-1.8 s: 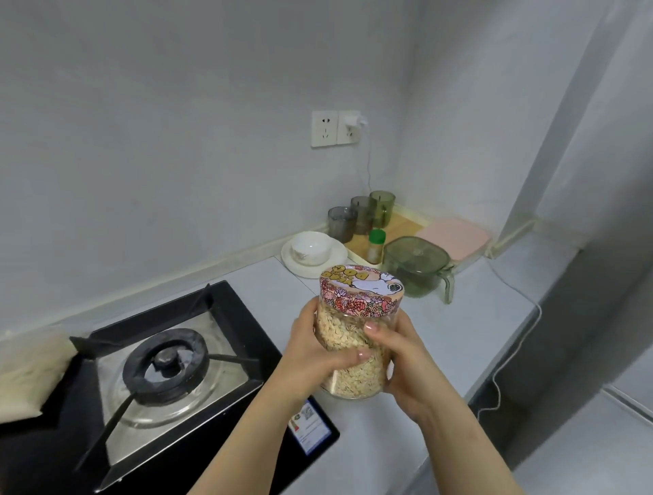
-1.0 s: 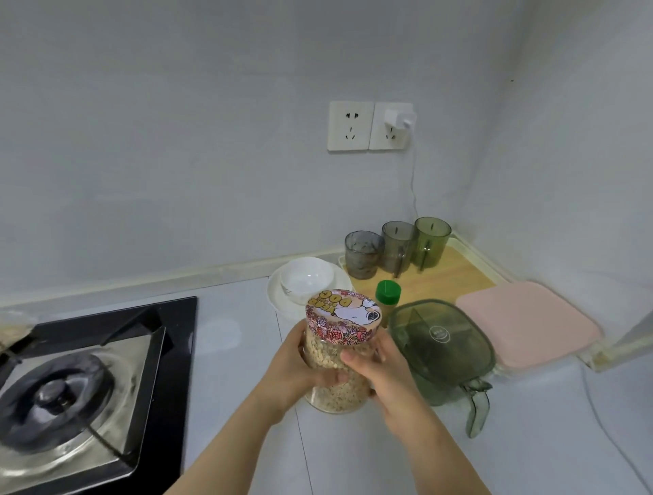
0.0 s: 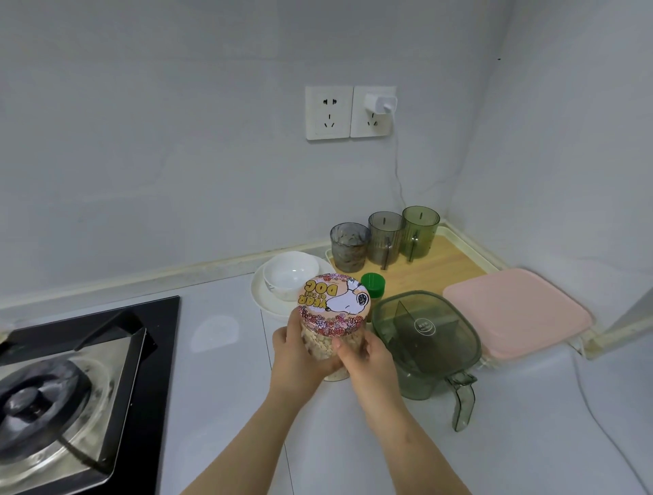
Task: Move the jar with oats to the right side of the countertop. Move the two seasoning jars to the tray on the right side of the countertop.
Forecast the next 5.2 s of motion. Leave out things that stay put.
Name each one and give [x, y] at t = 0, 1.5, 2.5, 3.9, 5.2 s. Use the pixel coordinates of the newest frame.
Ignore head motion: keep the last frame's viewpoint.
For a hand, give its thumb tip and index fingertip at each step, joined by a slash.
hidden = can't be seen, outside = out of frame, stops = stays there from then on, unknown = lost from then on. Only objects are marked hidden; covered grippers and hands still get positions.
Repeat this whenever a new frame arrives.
oat jar with Snoopy lid: [333, 324] [220, 413] hidden hidden hidden
left hand: [344, 356]/[309, 303] outside unknown
right hand: [328, 339]/[341, 321] outside unknown

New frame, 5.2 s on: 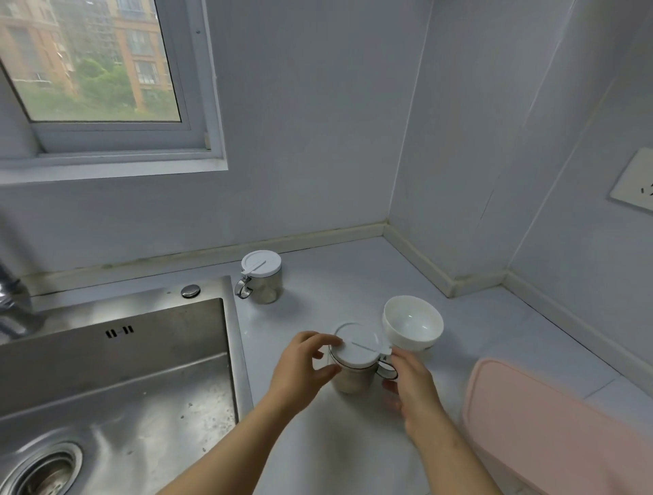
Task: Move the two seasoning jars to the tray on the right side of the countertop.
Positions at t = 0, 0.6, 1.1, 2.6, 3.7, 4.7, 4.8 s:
seasoning jar with white lid: [356, 358] [338, 348] [321, 319] [348, 386] outside hidden hidden
seasoning jar with white lid: [262, 277] [262, 277] [262, 276] [292, 378] [300, 494] hidden hidden
left hand: [340, 366]/[345, 340] [316, 316]/[318, 306] [248, 285]/[239, 275] [286, 406]/[296, 425] outside unknown
right hand: [389, 353]/[384, 343] [363, 359]/[354, 364] [338, 332]/[331, 336] [348, 425]/[342, 427] outside unknown

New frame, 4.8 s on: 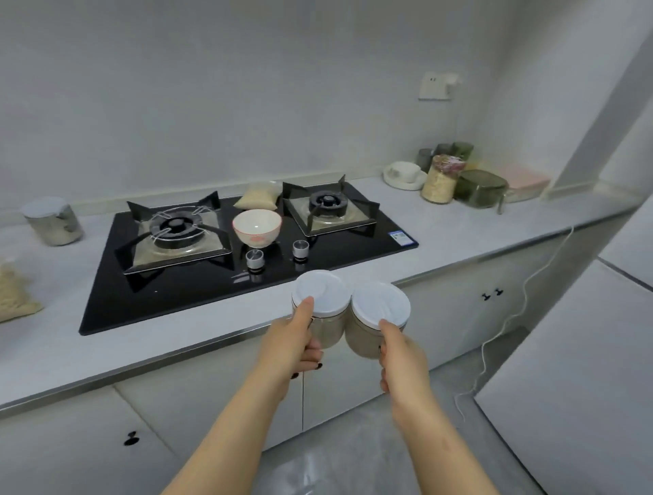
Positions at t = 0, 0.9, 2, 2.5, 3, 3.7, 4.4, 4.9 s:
seasoning jar with white lid: [375, 318] [500, 172] [500, 116] [501, 136] [493, 146] [477, 153] [472, 152] [480, 141]
seasoning jar with white lid: [321, 307] [467, 165] [480, 114] [484, 139] [479, 155] [458, 163] [451, 159] [454, 153]
left hand: [308, 293]/[311, 336] [458, 160]/[457, 180] [470, 111]/[472, 124] [475, 137]/[475, 146] [469, 155]/[469, 161] [448, 160]/[441, 172] [443, 159]/[433, 166] [441, 149]/[441, 151]
right hand: [380, 323]/[388, 350] [503, 179]/[498, 190] [504, 117]/[504, 125] [505, 138]/[505, 145] [494, 149]/[502, 151] [479, 155]/[487, 156] [470, 157]/[475, 163] [453, 160]/[452, 159]

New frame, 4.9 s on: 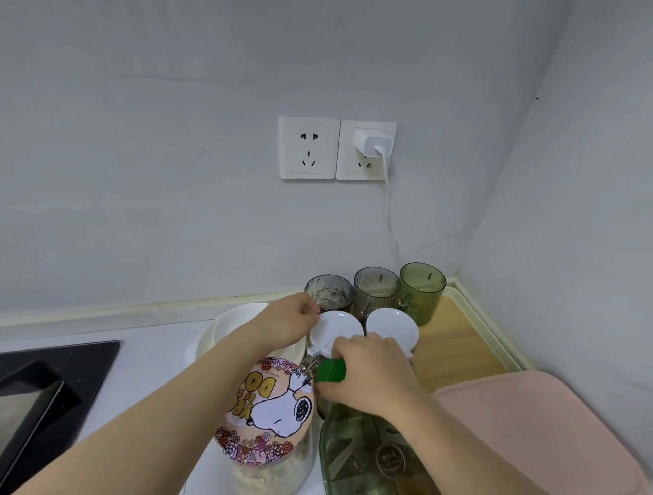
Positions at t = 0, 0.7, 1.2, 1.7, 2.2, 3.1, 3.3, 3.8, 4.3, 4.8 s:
seasoning jar with white lid: [334, 337] [340, 347] [342, 346] [345, 345] [345, 342] [344, 343] [344, 343] [339, 342] [340, 342] [332, 348]
small spice bottle with green cap: [329, 380] [414, 286] [445, 302] [428, 340] [425, 341] [420, 342] [440, 306] [370, 348] [365, 366] [372, 372]
left hand: [316, 312]/[321, 312] [344, 342]/[344, 311] [347, 355]/[343, 307] [354, 346]/[339, 313] [348, 348]/[338, 311] [349, 343]/[336, 313] [341, 328]/[334, 310] [312, 323]/[331, 309] [315, 325]/[333, 312] [309, 282]/[323, 272]
right hand: [310, 374]/[332, 347] [407, 267]/[419, 260] [437, 284]/[448, 272] [417, 323]/[431, 305] [377, 351]/[389, 301] [419, 325]/[419, 303] [436, 291]/[450, 275] [353, 319]/[360, 298] [349, 358]/[361, 337] [329, 288]/[342, 295]

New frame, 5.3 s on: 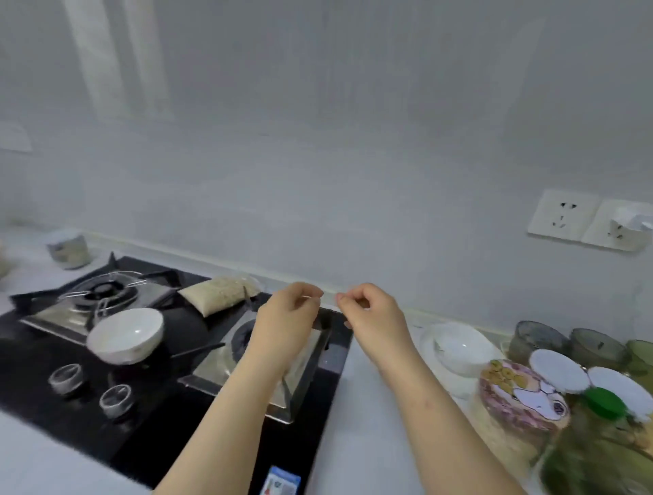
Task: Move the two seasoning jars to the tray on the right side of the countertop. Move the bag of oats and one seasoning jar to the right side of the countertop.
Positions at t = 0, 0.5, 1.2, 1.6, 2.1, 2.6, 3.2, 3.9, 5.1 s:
seasoning jar with white lid: [68, 249] [68, 249] [68, 249] [68, 249] [68, 249] [66, 249] [37, 267] [17, 275] [5, 274]
left hand: [314, 296]/[328, 290] outside outside outside outside outside outside outside outside
right hand: [337, 289]/[338, 302] outside outside outside outside [41, 250]/[49, 249] [5, 272]/outside outside outside

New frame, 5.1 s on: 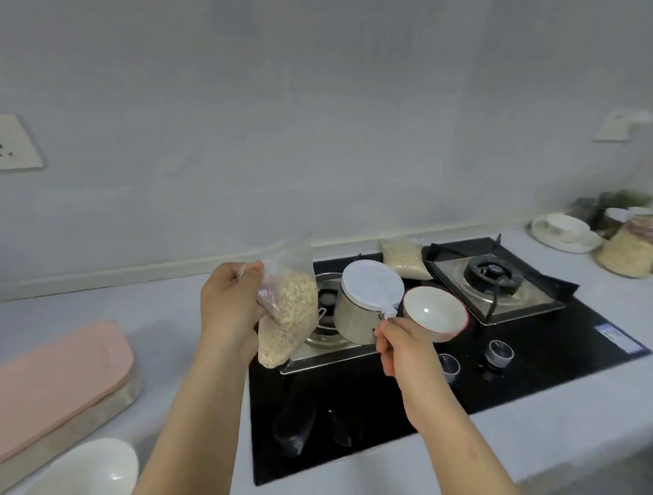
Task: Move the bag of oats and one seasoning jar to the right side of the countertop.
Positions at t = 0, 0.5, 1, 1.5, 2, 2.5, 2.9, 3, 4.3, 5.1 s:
seasoning jar with white lid: [367, 301] [618, 386] outside outside outside outside outside outside outside outside
clear plastic bag of oats: [287, 306] [457, 336] [590, 360] [601, 319] [576, 296] [521, 313] [515, 330] [515, 330] [515, 330] hidden
left hand: [258, 261]/[260, 274] [497, 299]/[507, 308] outside outside outside [648, 229]/outside outside outside outside outside
right hand: [382, 327]/[381, 345] [637, 429]/[651, 450] outside outside outside outside outside outside outside outside

